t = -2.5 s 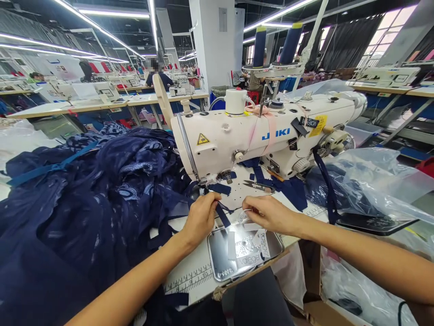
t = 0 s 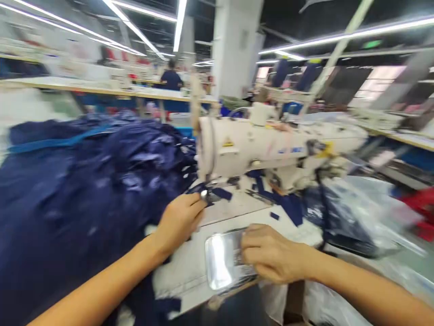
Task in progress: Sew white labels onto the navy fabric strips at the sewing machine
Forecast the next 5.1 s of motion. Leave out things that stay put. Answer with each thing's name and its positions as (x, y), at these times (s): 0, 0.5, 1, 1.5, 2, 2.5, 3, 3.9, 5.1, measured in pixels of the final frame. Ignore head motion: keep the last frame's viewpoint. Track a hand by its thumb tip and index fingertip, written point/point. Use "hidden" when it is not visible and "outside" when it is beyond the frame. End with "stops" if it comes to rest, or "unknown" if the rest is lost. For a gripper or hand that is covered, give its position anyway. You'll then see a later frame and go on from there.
navy fabric strip: (201, 203) (216, 205) (215, 207) (215, 204) (211, 208) (204, 210) (206, 208) (210, 206) (215, 204)
white label: (204, 194) (211, 193) hidden hidden hidden (198, 202) (205, 198) (208, 200) (205, 196)
left hand: (206, 206)/(211, 211) (211, 209)/(211, 214) (212, 210)/(209, 215) (210, 208)/(209, 213) (212, 221)/(210, 226) (206, 219)/(202, 221) (200, 213)/(197, 219) (206, 213)/(206, 215) (216, 211)/(217, 214)
right hand: (250, 264)/(255, 273) (262, 186)/(260, 187) (229, 215)/(227, 215) (243, 202)/(249, 211) (187, 199)/(188, 194) (240, 206)/(230, 207) (210, 209)/(212, 207) (215, 205)/(217, 210) (227, 201)/(216, 199)

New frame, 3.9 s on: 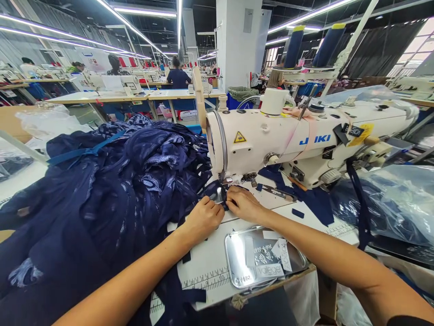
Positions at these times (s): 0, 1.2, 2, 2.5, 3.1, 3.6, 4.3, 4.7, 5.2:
navy fabric strip: (223, 204) (228, 201) (227, 200) (227, 198) (219, 199) (224, 193) stops
white label: (220, 197) (217, 193) (216, 191) (217, 190) (217, 189) (218, 190) (217, 190) (218, 187) (216, 184)
left hand: (219, 211)/(219, 212) (229, 209)/(230, 211) (226, 207)/(230, 207) (226, 203)/(230, 203) (207, 203)/(215, 200) (221, 201)/(223, 199) (207, 209)/(224, 201) (207, 206)/(225, 200) (206, 200)/(222, 193)
right hand: (228, 202)/(230, 208) (239, 197)/(228, 196) (239, 197)/(227, 194) (237, 193)/(227, 191) (235, 199)/(229, 195) (232, 203)/(226, 199) (234, 202)/(227, 200) (233, 203)/(227, 200) (232, 203)/(226, 193)

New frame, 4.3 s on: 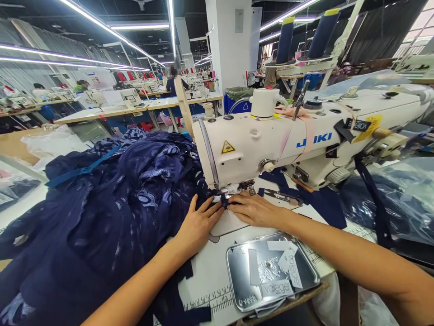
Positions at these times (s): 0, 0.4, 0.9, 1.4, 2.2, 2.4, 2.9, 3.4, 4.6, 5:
left hand: (207, 221)/(225, 211) (206, 218)/(225, 209) (205, 211)/(222, 202) (213, 207)/(212, 199) (211, 203)/(218, 197) (211, 202)/(219, 196) (213, 199)/(218, 195) (212, 200)/(217, 196) (180, 225)/(181, 224) (149, 245)/(146, 255)
right hand: (235, 212)/(228, 209) (234, 212)/(228, 209) (233, 212)/(226, 201) (232, 214)/(234, 200) (241, 209)/(240, 211) (240, 210)/(238, 212) (237, 209)/(235, 211) (245, 200)/(241, 202) unknown

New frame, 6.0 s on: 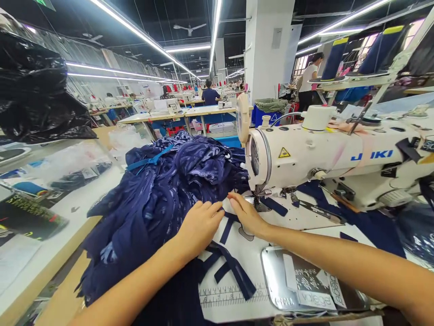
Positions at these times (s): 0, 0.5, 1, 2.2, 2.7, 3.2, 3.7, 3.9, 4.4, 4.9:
navy fabric strip: (229, 220) (263, 280) (248, 229) (263, 215) (272, 209) (258, 224) (259, 222) (257, 220) (257, 224) (253, 225)
white label: hidden hidden hidden (302, 251) (295, 259) (284, 219) (280, 222) (280, 221) (265, 218) (258, 213)
left hand: (217, 218)/(221, 220) (243, 263)/(250, 272) (235, 231)/(243, 234) (265, 216)/(263, 217) (275, 205)/(272, 209) (271, 218)/(262, 222) (269, 215)/(261, 219) (267, 213)/(259, 218) (269, 212)/(264, 218) (266, 212)/(262, 211)
right hand: (230, 200)/(225, 195) (218, 185)/(216, 180) (248, 215)/(240, 214) (295, 241)/(297, 244) (297, 264)/(304, 270) (292, 223)/(297, 230) (275, 206)/(284, 219) (282, 221)/(283, 221) (269, 206)/(269, 209) (264, 201)/(263, 202)

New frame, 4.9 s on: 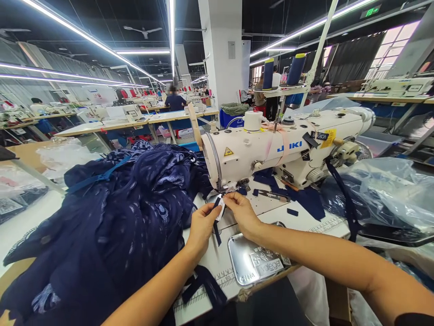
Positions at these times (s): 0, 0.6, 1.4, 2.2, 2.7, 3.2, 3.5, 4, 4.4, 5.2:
navy fabric strip: (216, 222) (213, 223) (218, 218) (220, 217) (222, 217) (216, 217) (216, 223) (215, 214) (215, 220) (224, 214)
left hand: (225, 207)/(223, 208) (223, 205)/(224, 211) (227, 207)/(224, 210) (227, 209)/(224, 212) (221, 210)/(220, 207) (224, 211)/(222, 202) (225, 210)/(224, 216) (228, 209)/(225, 211) (226, 209)/(222, 214) (221, 218)/(220, 222)
right hand: (223, 198)/(224, 199) (221, 202)/(225, 207) (224, 200)/(228, 204) (224, 204)/(227, 209) (228, 201)/(230, 205) (227, 201)/(230, 206) (226, 203)/(229, 208) (226, 202)/(228, 206) (232, 199)/(234, 199) (242, 205)/(239, 207)

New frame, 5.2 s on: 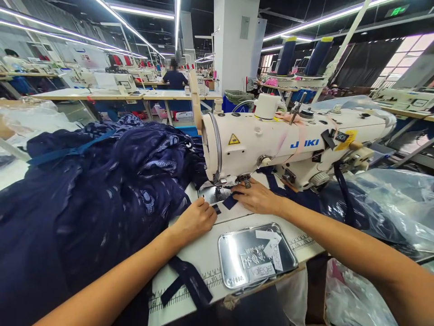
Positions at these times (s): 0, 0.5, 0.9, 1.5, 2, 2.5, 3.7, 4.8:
navy fabric strip: (216, 209) (215, 208) (220, 207) (220, 208) (218, 208) (216, 211) (220, 203) (221, 201)
white label: hidden hidden hidden (215, 203) hidden hidden (215, 193) (210, 190)
left hand: (212, 213)/(210, 217) (212, 213)/(208, 219) (214, 211)/(212, 215) (216, 211)/(215, 214) (215, 210)/(212, 216) (211, 219)/(214, 220) (219, 209)/(223, 208) (220, 204)/(222, 206)
right hand: (237, 201)/(233, 203) (226, 202)/(227, 204) (225, 203)/(226, 208) (224, 204)/(224, 208) (225, 212)/(221, 213) (228, 207)/(218, 207) (233, 202)/(221, 198) (234, 195)/(221, 193)

